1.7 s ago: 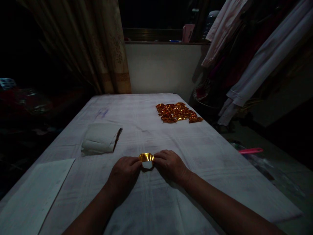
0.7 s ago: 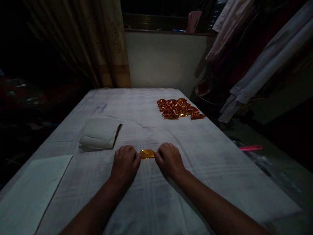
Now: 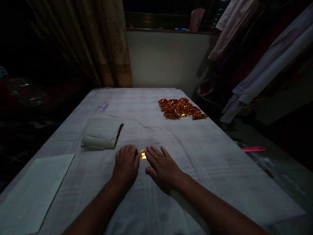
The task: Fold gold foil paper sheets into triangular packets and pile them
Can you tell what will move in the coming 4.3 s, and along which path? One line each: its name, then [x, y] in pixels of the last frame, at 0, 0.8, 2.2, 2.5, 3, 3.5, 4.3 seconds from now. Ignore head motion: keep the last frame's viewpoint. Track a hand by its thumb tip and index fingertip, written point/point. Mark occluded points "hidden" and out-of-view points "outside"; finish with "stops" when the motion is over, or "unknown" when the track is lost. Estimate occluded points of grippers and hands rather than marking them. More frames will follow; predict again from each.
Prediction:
folded gold foil packet: [146, 154] [148, 153] [149, 156] [148, 156] [148, 156] [151, 155] [144, 147]
left hand: [137, 155]/[138, 157] [146, 167]/[146, 153] [149, 170]/[148, 155] [144, 172]/[142, 156] [143, 172]/[145, 159] [143, 158]/[141, 157] [136, 147]/[137, 146]
right hand: [146, 168]/[144, 153] [153, 164]/[151, 150] [150, 166]/[148, 152] [155, 164]/[154, 150] [155, 164]/[153, 150] [158, 157]/[157, 153] [150, 147]/[151, 150]

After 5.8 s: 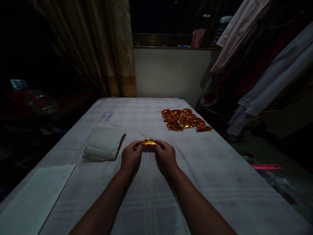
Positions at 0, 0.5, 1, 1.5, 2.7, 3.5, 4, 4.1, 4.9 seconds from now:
folded gold foil packet: [149, 142] [149, 141] [147, 143] [147, 143] [149, 142] [208, 135] stops
right hand: [156, 144]/[152, 140] [156, 142]/[152, 141] [155, 143]/[151, 142] [154, 143]/[150, 144] [156, 141]/[155, 145] [217, 138]/[218, 138] [217, 136]/[217, 135] [218, 137]/[219, 135] [210, 139]/[208, 137]

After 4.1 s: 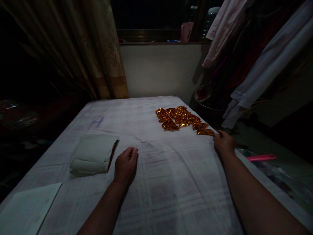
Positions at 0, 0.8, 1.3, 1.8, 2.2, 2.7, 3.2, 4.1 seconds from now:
gold foil sheet with white back: hidden hidden [94, 150] [99, 153] [122, 138] [151, 170] [151, 170] [151, 175]
left hand: [136, 149]/[137, 154] [136, 149]/[137, 154] [124, 147]/[124, 142] [104, 150]/[100, 144] [117, 142]/[118, 141] [138, 153]/[138, 147] [139, 164]/[140, 160] [144, 167]/[149, 162]
right hand: [215, 134]/[215, 131] [207, 137]/[205, 134] [186, 143]/[182, 140] [182, 146]/[177, 145] [182, 146]/[177, 142] [177, 148]/[171, 145] [166, 160]/[161, 152] [162, 182]/[158, 186]

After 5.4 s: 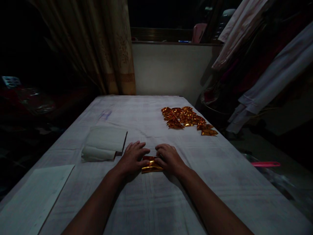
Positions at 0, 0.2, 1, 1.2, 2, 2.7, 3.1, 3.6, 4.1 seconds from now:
gold foil sheet with white back: [151, 164] [152, 163] [154, 156] [155, 156] [155, 159] [155, 160] stops
left hand: [147, 162]/[149, 152] [148, 161]/[147, 154] [148, 150]/[148, 154] [150, 151]/[149, 154] [149, 151]/[148, 156] [149, 151]/[145, 158] [147, 154]/[146, 157] [147, 156]/[149, 157] [147, 156]/[149, 156]
right hand: [157, 159]/[156, 157] [158, 158]/[157, 157] [160, 153]/[159, 148] [160, 153]/[160, 148] [162, 151]/[159, 150] [161, 152]/[159, 155] [159, 153]/[158, 155] [156, 160]/[154, 161] [153, 172]/[154, 170]

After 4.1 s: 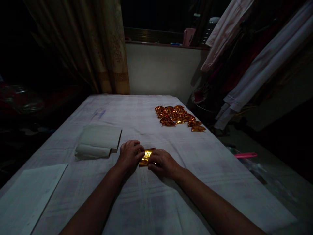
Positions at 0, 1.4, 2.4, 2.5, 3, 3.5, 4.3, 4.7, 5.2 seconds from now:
left hand: [141, 153]/[144, 152] [144, 156]/[145, 154] [140, 164]/[146, 159] [139, 165]/[145, 160] [145, 168]/[148, 169] [142, 166]/[144, 168] [144, 162]/[143, 166] [142, 160]/[140, 165] [142, 158]/[138, 163]
right hand: [148, 166]/[148, 165] [153, 184]/[153, 165] [146, 182]/[146, 162] [150, 182]/[149, 162] [153, 181]/[154, 162] [155, 166]/[152, 164] [155, 160]/[154, 160] [157, 157]/[158, 160] [156, 154]/[159, 159]

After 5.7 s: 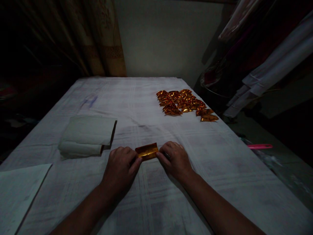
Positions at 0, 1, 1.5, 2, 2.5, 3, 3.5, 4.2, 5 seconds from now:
left hand: [140, 158]/[136, 163] [140, 160]/[137, 163] [144, 165]/[143, 167] [142, 161]/[138, 167] [141, 161]/[139, 164] [141, 161]/[141, 162] [140, 160]/[141, 161] [137, 179]/[143, 167] [137, 177]/[143, 168]
right hand: [158, 152]/[160, 156] [158, 156]/[161, 159] [158, 162]/[158, 161] [156, 156]/[160, 159] [157, 155]/[161, 159] [152, 156]/[156, 155] [158, 154]/[160, 153] [161, 153]/[160, 153] [162, 170]/[156, 157]

